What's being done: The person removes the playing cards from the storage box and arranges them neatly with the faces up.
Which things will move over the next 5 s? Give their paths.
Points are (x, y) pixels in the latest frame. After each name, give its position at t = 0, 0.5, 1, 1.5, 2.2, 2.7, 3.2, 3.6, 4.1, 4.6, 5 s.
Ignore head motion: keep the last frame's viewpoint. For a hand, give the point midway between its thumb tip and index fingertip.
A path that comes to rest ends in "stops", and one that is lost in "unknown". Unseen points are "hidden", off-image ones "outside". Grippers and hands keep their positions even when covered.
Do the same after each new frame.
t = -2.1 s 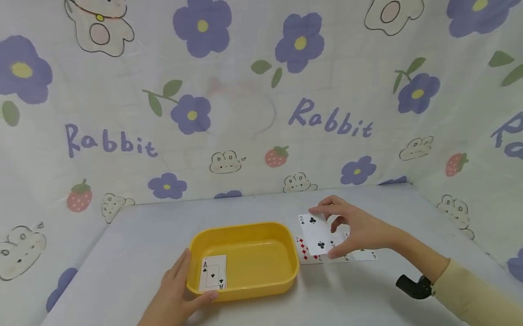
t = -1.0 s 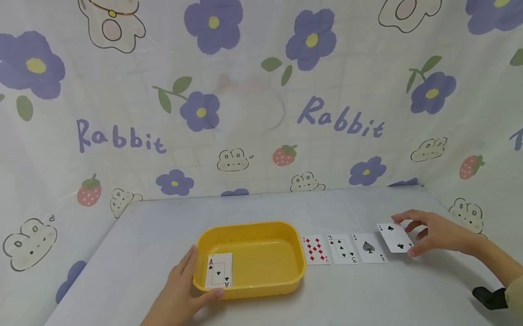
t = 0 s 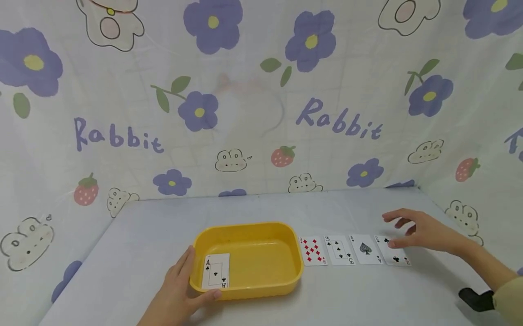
ace of clubs playing card: (216, 273) (216, 273) (216, 273) (216, 273) (220, 268) (219, 267) (219, 265) (218, 267) (220, 266) (237, 246) (286, 242)
right hand: (376, 226) (281, 233) (238, 250) (232, 264) (232, 258) (231, 256) (231, 255) (231, 256) (231, 255) (251, 238) (295, 233)

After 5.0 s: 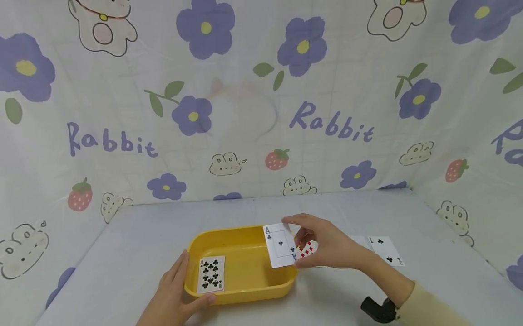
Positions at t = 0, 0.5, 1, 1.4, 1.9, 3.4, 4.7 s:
ace of clubs playing card: (280, 244) (349, 243) (403, 241) (411, 244) (413, 248) stops
right hand: (289, 235) (352, 235) (400, 231) (407, 235) (408, 239) (404, 238) (243, 246)

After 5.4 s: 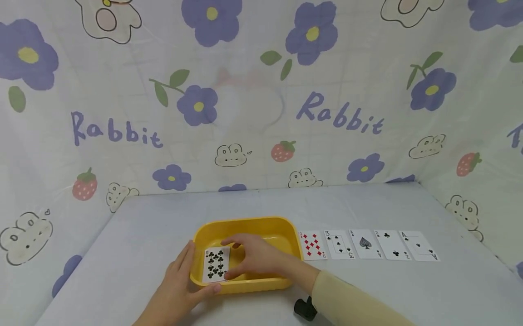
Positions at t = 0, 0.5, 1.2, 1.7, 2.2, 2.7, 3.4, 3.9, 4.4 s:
ten of clubs playing card: (216, 264) (219, 261) (219, 263) (222, 261) (221, 261) (221, 261) (220, 261) (221, 262) (240, 246)
right hand: (230, 252) (235, 252) (233, 251) (234, 249) (233, 249) (234, 250) (234, 250) (234, 249) (253, 235)

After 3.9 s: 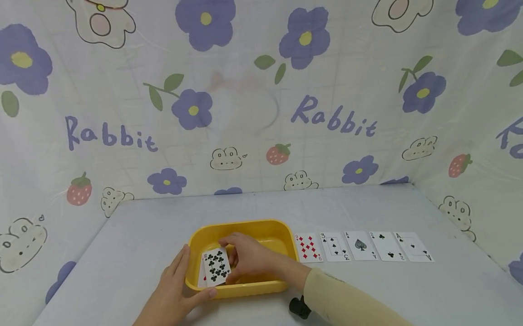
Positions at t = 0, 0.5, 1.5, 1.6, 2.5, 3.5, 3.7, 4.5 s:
ten of clubs playing card: (217, 265) (236, 249) (378, 232) (390, 232) (434, 240) (438, 245) stops
right hand: (230, 253) (248, 238) (377, 223) (389, 223) (427, 233) (429, 236) (427, 235) (334, 224)

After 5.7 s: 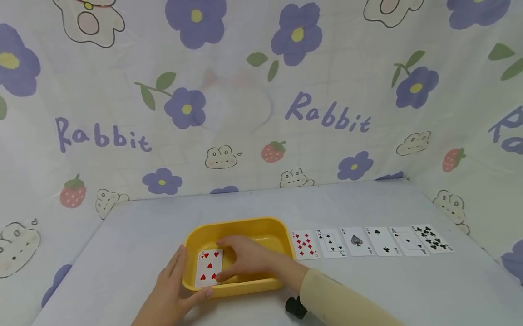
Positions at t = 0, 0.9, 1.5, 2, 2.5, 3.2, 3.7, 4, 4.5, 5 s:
five of hearts playing card: (209, 267) (212, 264) (212, 263) (207, 271) (209, 269) (247, 249) (299, 248) (316, 265) (313, 278) (313, 283)
right hand: (224, 252) (224, 256) (224, 254) (220, 257) (219, 255) (256, 240) (305, 240) (321, 252) (319, 262) (318, 268)

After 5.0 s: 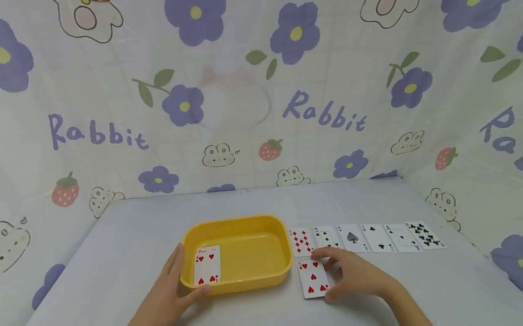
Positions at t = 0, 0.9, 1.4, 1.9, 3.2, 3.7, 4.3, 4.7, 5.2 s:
five of hearts playing card: (313, 278) (311, 276) (316, 267) stops
four of hearts playing card: (207, 269) (207, 269) (207, 269) (207, 269) (207, 269) (220, 261) stops
right hand: (315, 265) (316, 257) (317, 248) (303, 239) (231, 252) stops

